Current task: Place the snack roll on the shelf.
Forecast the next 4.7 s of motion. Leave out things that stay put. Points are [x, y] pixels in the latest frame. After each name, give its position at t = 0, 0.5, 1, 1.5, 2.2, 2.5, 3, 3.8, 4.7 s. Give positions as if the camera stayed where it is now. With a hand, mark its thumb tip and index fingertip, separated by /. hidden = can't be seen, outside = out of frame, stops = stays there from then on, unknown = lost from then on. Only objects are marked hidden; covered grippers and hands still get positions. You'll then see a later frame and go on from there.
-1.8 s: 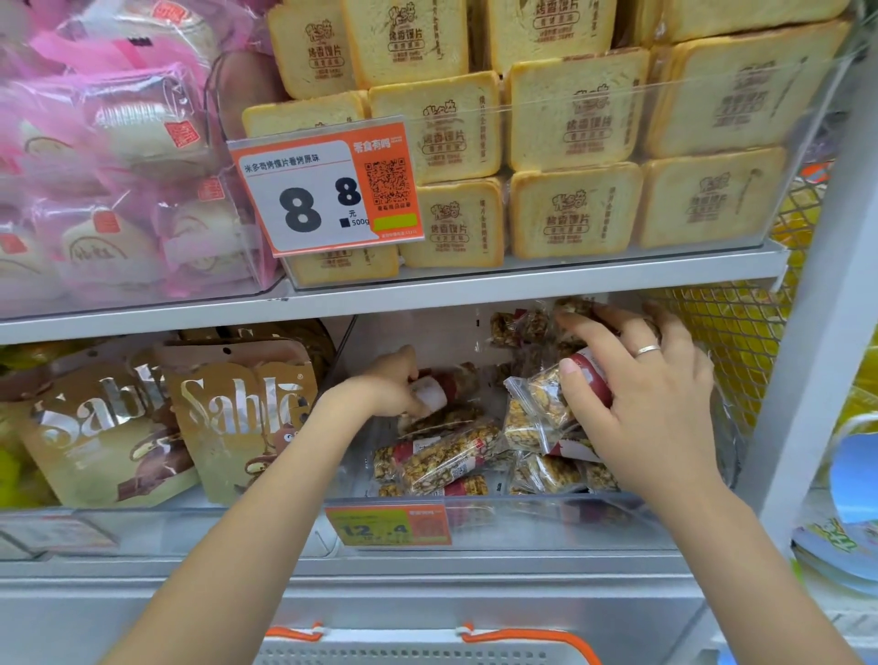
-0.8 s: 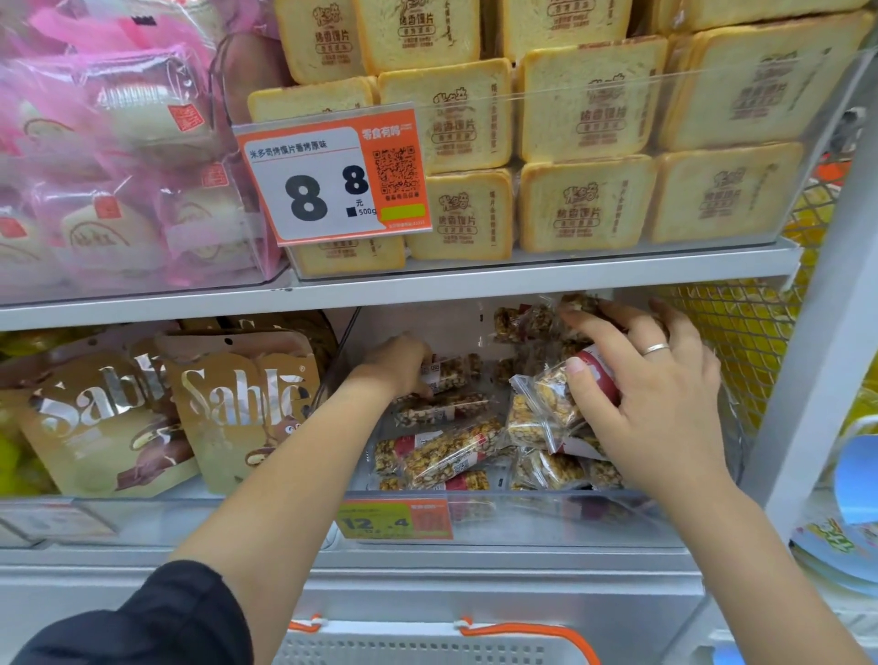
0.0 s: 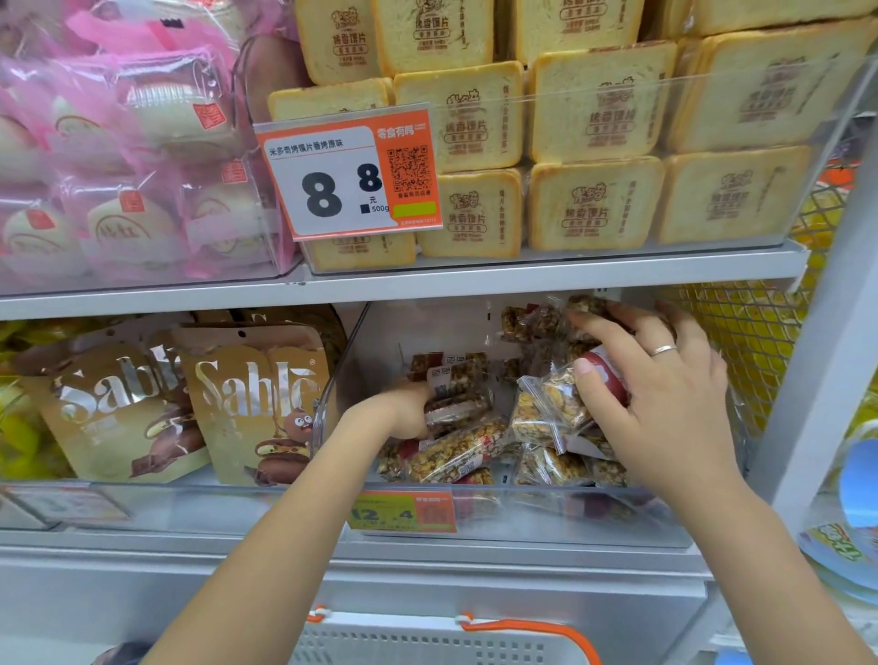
nut bar with red and white label: [454, 376] [454, 376] [454, 376] [454, 376] [454, 376] [454, 376] [454, 376] [472, 385] [442, 388]
nut bar with red and white label: [406, 450] [420, 440] [434, 430] [451, 414] [448, 416] [452, 419] [444, 414] stops
left hand: [428, 427]/[430, 392] [435, 427]/[419, 393] [435, 402]/[432, 415] [429, 422]/[441, 401] [422, 420]/[466, 390] [428, 422]/[449, 389] [393, 469]/[423, 437] [435, 397]/[452, 351] [431, 489]/[451, 475]

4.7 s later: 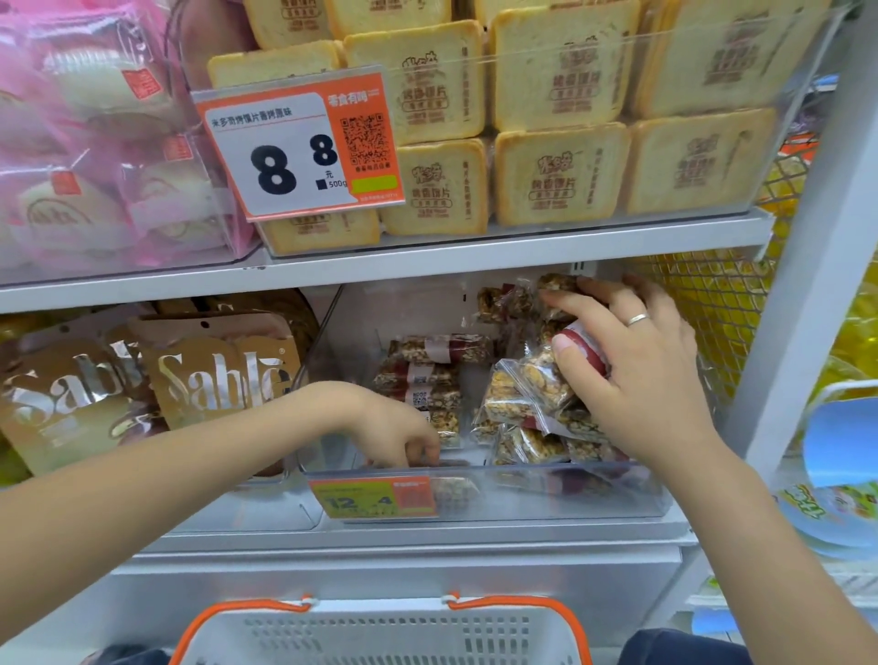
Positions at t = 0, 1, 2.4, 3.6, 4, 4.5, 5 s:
nut bar with red and white label: [519, 398] [519, 398] [519, 398] [415, 407] [420, 356] [429, 359] [427, 347]
left hand: [410, 474]/[430, 459] [398, 462]/[406, 456] [414, 352]/[428, 323] [398, 385]/[409, 389] [402, 335]/[398, 340] [411, 368]/[423, 341] [412, 339]/[430, 315]

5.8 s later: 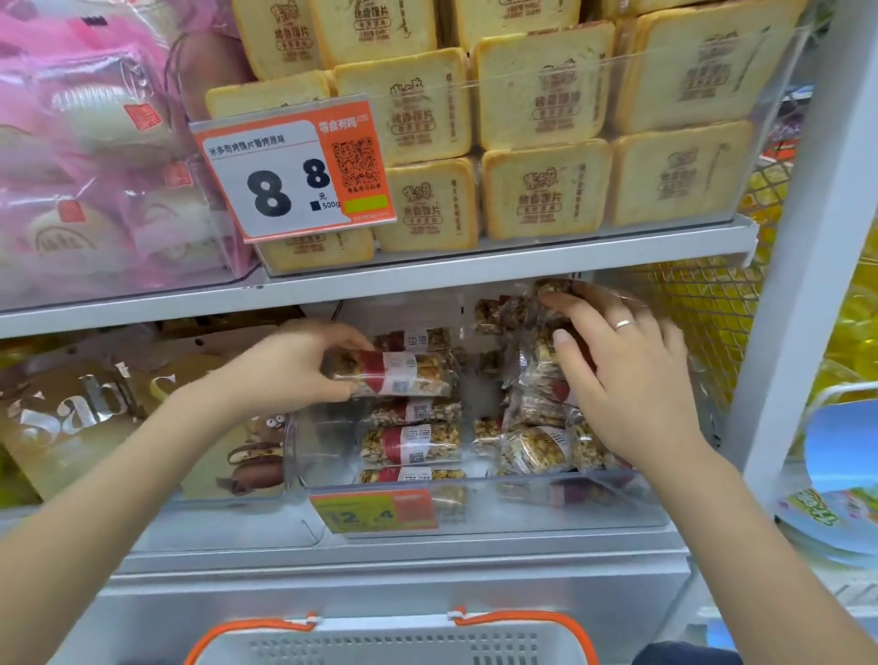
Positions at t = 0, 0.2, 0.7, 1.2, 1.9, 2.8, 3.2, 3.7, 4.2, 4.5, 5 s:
nut bar with red and white label: [395, 373] [418, 387] [428, 392] [422, 395] [422, 395] [422, 395] [422, 395] hidden hidden hidden hidden
nut bar with red and white label: hidden hidden hidden hidden [496, 338] [426, 420] [421, 424] [395, 426] [363, 428] stops
nut bar with red and white label: hidden hidden hidden hidden [588, 361] [573, 362] [582, 367] [402, 422] [387, 458] [379, 460] [380, 467]
pair of wrapped nut bars: hidden hidden hidden hidden hidden hidden hidden [590, 380] [590, 380] [590, 380] [547, 372]
left hand: [361, 384]/[378, 348] [378, 389]/[391, 369] [429, 399]/[433, 374] [464, 336]/[463, 323] [463, 371]/[453, 336] [408, 435]/[415, 393] [415, 406]/[423, 367] [316, 482]/[328, 476] [321, 497]/[345, 480] [321, 497]/[347, 487] [318, 501]/[345, 488]
right hand: [564, 330]/[549, 297] [566, 330]/[552, 299] [568, 336]/[555, 302] [573, 333]/[555, 295] [576, 345]/[606, 291] [578, 344]/[579, 333] [629, 395]/[596, 340] [426, 455]/[400, 388] [414, 476]/[398, 432] [398, 481]/[393, 441] [535, 422]/[593, 334]

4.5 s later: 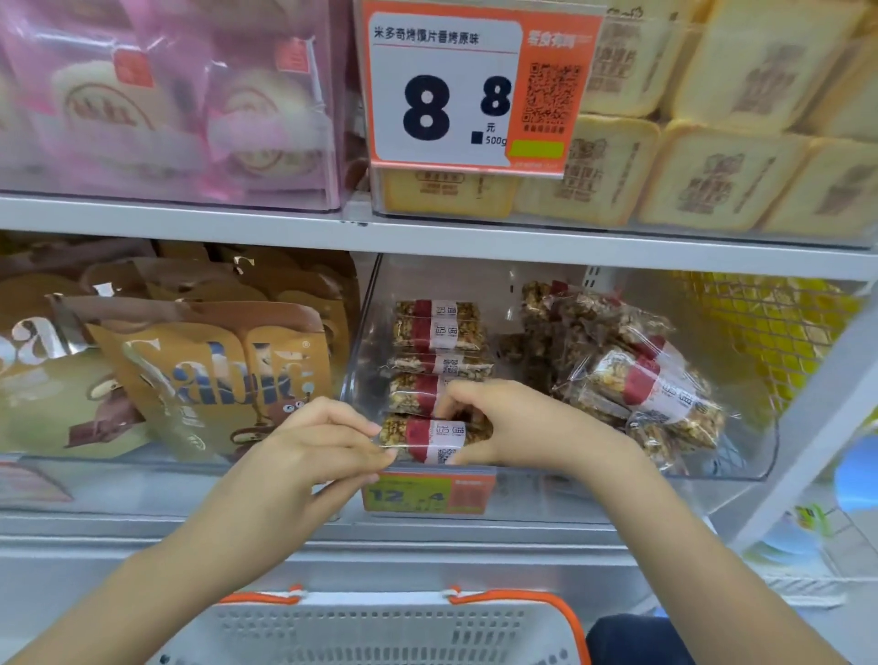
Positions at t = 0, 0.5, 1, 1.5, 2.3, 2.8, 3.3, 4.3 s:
pair of wrapped nut bars: [653, 384] [606, 367] [532, 360] [415, 347] [415, 347] [415, 347] [415, 347] hidden
bunch of wrapped nut bars: hidden hidden hidden hidden [581, 353] [448, 410] stops
left hand: [384, 476]/[401, 466] [383, 480]/[398, 466] [385, 480]/[397, 462] [378, 480]/[396, 464] [379, 480]/[393, 463] [382, 499]/[395, 412] [400, 491]/[413, 424] [394, 501]/[412, 427]
right hand: [442, 463]/[433, 419] [586, 416]/[647, 334] [534, 388]/[565, 316] [471, 360]/[499, 253] [563, 404]/[591, 290] [416, 361]/[431, 332] [587, 408]/[620, 428] [567, 338]/[569, 268]

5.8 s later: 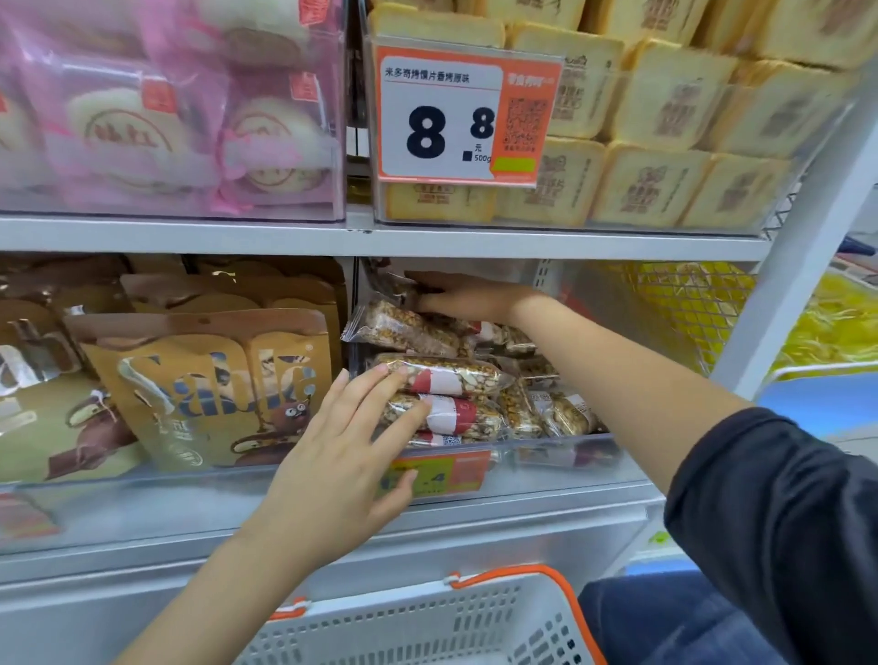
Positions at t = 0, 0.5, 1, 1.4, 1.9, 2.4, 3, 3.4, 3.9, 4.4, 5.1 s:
nut bar with red and white label: [405, 288] [457, 280] stops
nut bar with red and white label: hidden hidden hidden [484, 317] [484, 317] [484, 317] [520, 306] [519, 330] [501, 336] stops
nut bar with red and white label: hidden hidden hidden hidden hidden hidden hidden hidden hidden [521, 362] [535, 335]
right hand: [402, 302]/[403, 271] [556, 354]/[524, 303] [537, 361]/[525, 313] [541, 368]/[552, 349] [542, 328]/[513, 317] [519, 330]/[511, 338] [502, 333]/[502, 311] [581, 379]/[525, 347] [510, 345]/[494, 335] [549, 327]/[499, 319] [521, 363]/[528, 315]

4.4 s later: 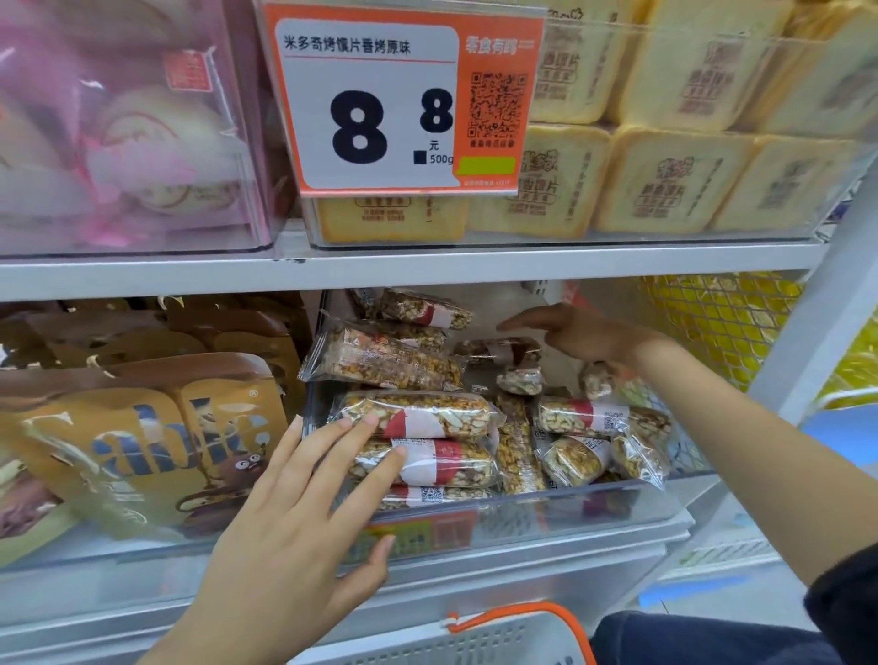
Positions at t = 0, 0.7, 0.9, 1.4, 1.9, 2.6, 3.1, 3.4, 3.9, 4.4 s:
nut bar with red and white label: [520, 380] [536, 350] [532, 353] [526, 349] [511, 355] [492, 369] [495, 370] [512, 362] [522, 364] hidden
nut bar with red and white label: [582, 415] [582, 415] [582, 415] [582, 415] [582, 415] [582, 415] [582, 415] [582, 415] [606, 409] [662, 356]
left hand: [391, 529]/[394, 455] [388, 532]/[392, 453] [389, 530]/[388, 460] [387, 535]/[387, 463] [387, 534]/[387, 459] [388, 533]/[390, 457] [393, 521]/[388, 452] [395, 521]/[388, 450] [457, 547]/[459, 467] [545, 383]/[548, 370]
right hand: [552, 340]/[495, 332] [519, 385]/[528, 326] [513, 392]/[522, 325] [539, 317]/[543, 319] [544, 356]/[551, 330] [482, 376]/[485, 331] [524, 383]/[496, 352] [534, 341]/[526, 329] [576, 446]/[569, 375] [609, 399]/[607, 363]

